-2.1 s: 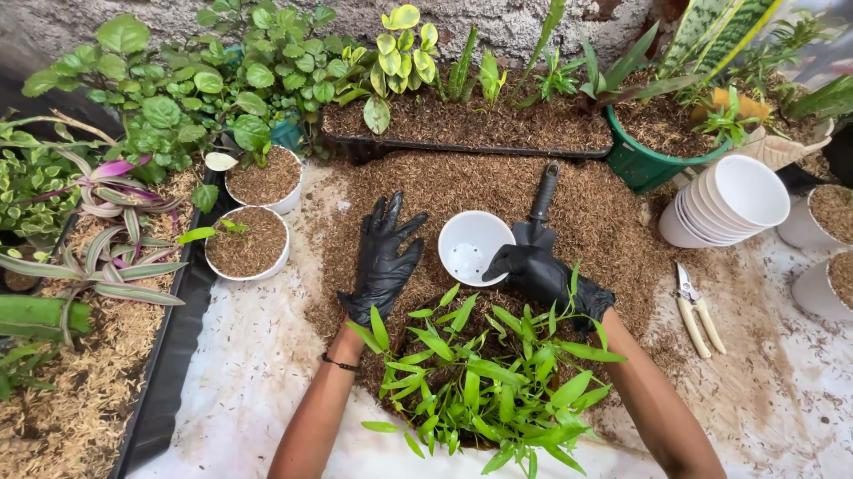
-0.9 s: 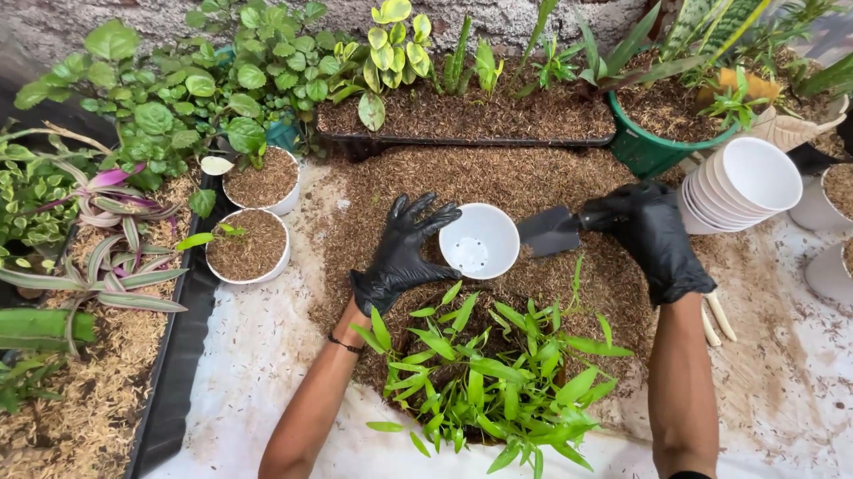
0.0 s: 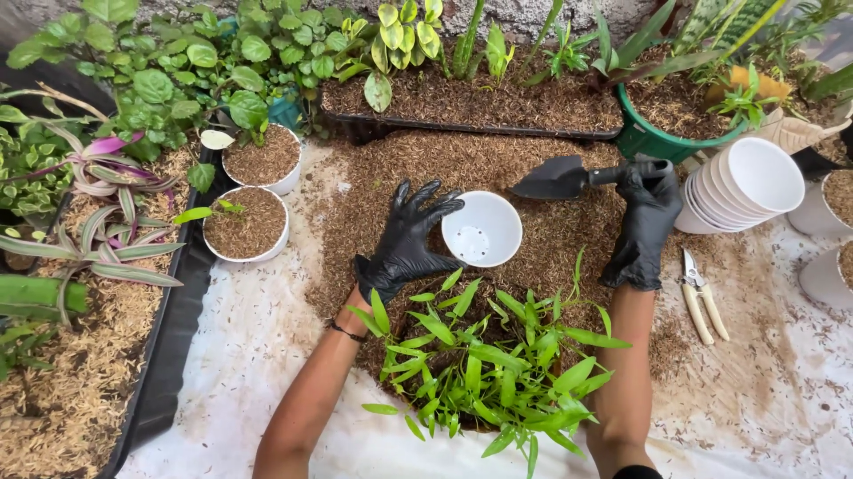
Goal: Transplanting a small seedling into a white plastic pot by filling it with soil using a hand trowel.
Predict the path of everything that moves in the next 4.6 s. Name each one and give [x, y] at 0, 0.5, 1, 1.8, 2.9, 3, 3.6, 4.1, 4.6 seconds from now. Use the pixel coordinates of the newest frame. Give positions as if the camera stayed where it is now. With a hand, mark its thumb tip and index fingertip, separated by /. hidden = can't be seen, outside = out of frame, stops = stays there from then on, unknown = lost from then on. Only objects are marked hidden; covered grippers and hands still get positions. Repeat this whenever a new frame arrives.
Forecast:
black hand trowel: [585, 177] [591, 177] [560, 180] [584, 183] [616, 182] [625, 183] [560, 185] [585, 181] [558, 171]
right hand: [627, 171]/[640, 160] [641, 176]/[652, 170] [597, 175]/[603, 172] [630, 183]/[633, 177] [659, 179]/[671, 175] [663, 180]/[679, 178] [597, 185]/[605, 181] [629, 183]/[634, 179] [605, 172]/[617, 166]

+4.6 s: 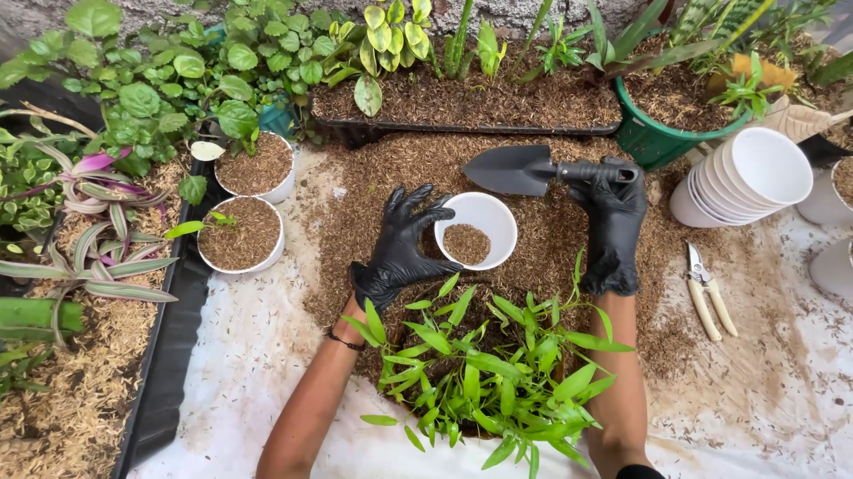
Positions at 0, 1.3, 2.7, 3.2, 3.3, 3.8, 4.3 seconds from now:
black hand trowel: [550, 170] [576, 181] [544, 207] [567, 210] [560, 210] [539, 220] [522, 223]
right hand: [597, 170]/[610, 163] [617, 178]/[632, 171] [566, 223]/[560, 220] [539, 215]/[539, 203] [538, 209]/[536, 198] [503, 226]/[509, 214] [493, 218]/[499, 207]

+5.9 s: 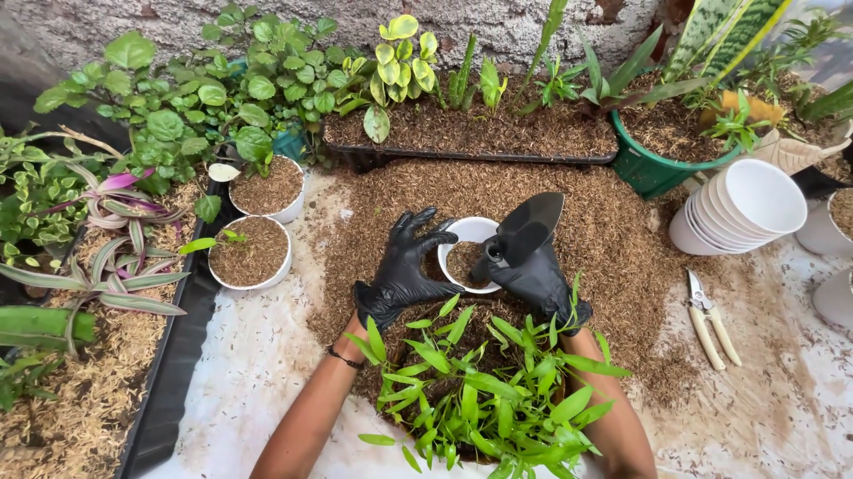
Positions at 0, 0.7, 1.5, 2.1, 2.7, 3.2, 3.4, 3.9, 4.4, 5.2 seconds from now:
black hand trowel: [517, 239] [531, 243] [530, 244] [522, 250] [536, 245] [530, 243] [531, 242] [530, 249] [533, 249] [600, 260]
right hand: [502, 249]/[502, 239] [495, 257]/[504, 235] [495, 250]/[503, 235] [502, 251]/[506, 241] [500, 248]/[501, 242] [483, 259]/[495, 240] [482, 258]/[493, 239] [480, 261]/[487, 242] [479, 259]/[488, 240] [613, 281]/[610, 263]

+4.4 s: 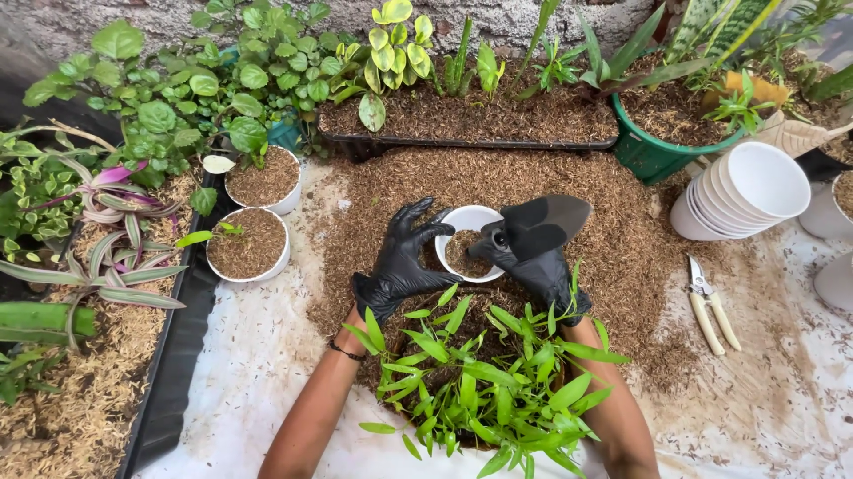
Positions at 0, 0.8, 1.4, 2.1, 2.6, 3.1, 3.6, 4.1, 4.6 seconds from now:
black hand trowel: [526, 233] [594, 242] [602, 214] [566, 215] [567, 210] [596, 232] [625, 231] [588, 221] [589, 207]
right hand: [472, 244]/[481, 225] [608, 263]/[605, 245] [619, 226]/[616, 208] [573, 219]/[575, 209] [576, 216]/[581, 198] [617, 245]/[612, 226] [644, 243]/[641, 223] [596, 225]/[594, 212] [593, 217]/[596, 203]

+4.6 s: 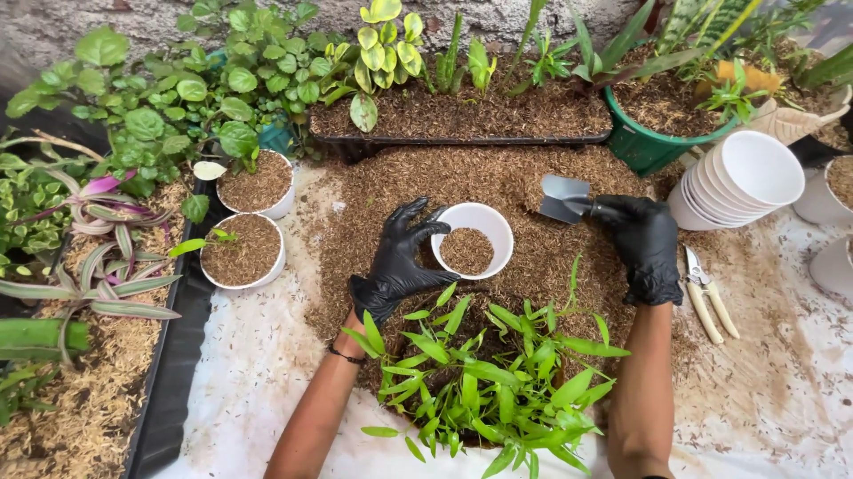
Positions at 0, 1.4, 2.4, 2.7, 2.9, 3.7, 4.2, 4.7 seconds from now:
black hand trowel: [586, 205] [587, 210] [562, 216] [541, 224] [535, 228] [522, 223] [533, 220] [525, 218]
right hand: [590, 214]/[593, 201] [584, 219]/[593, 208] [526, 232]/[529, 213] [485, 246]/[488, 235] [488, 250]/[488, 243] [470, 239]/[468, 235] [477, 237]/[482, 226] [474, 232]/[488, 214]

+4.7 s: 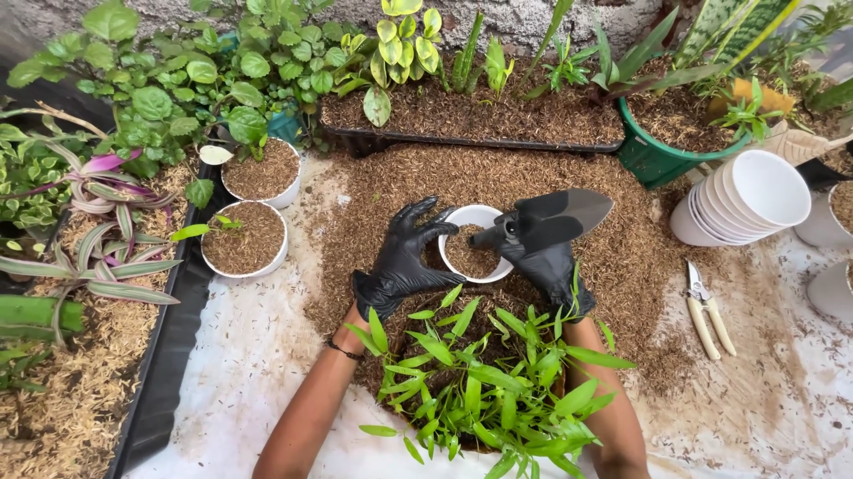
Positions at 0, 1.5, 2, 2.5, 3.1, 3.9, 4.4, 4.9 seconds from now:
black hand trowel: [537, 224] [535, 226] [525, 230] [533, 229] [584, 216] [603, 232] [686, 240] [578, 214]
right hand: [485, 235]/[500, 218] [499, 241]/[497, 239] [480, 257]/[491, 217] [479, 243]/[494, 221] [567, 223]/[554, 227] [594, 237]/[592, 251] [692, 244]/[691, 233] [577, 224]/[588, 204]

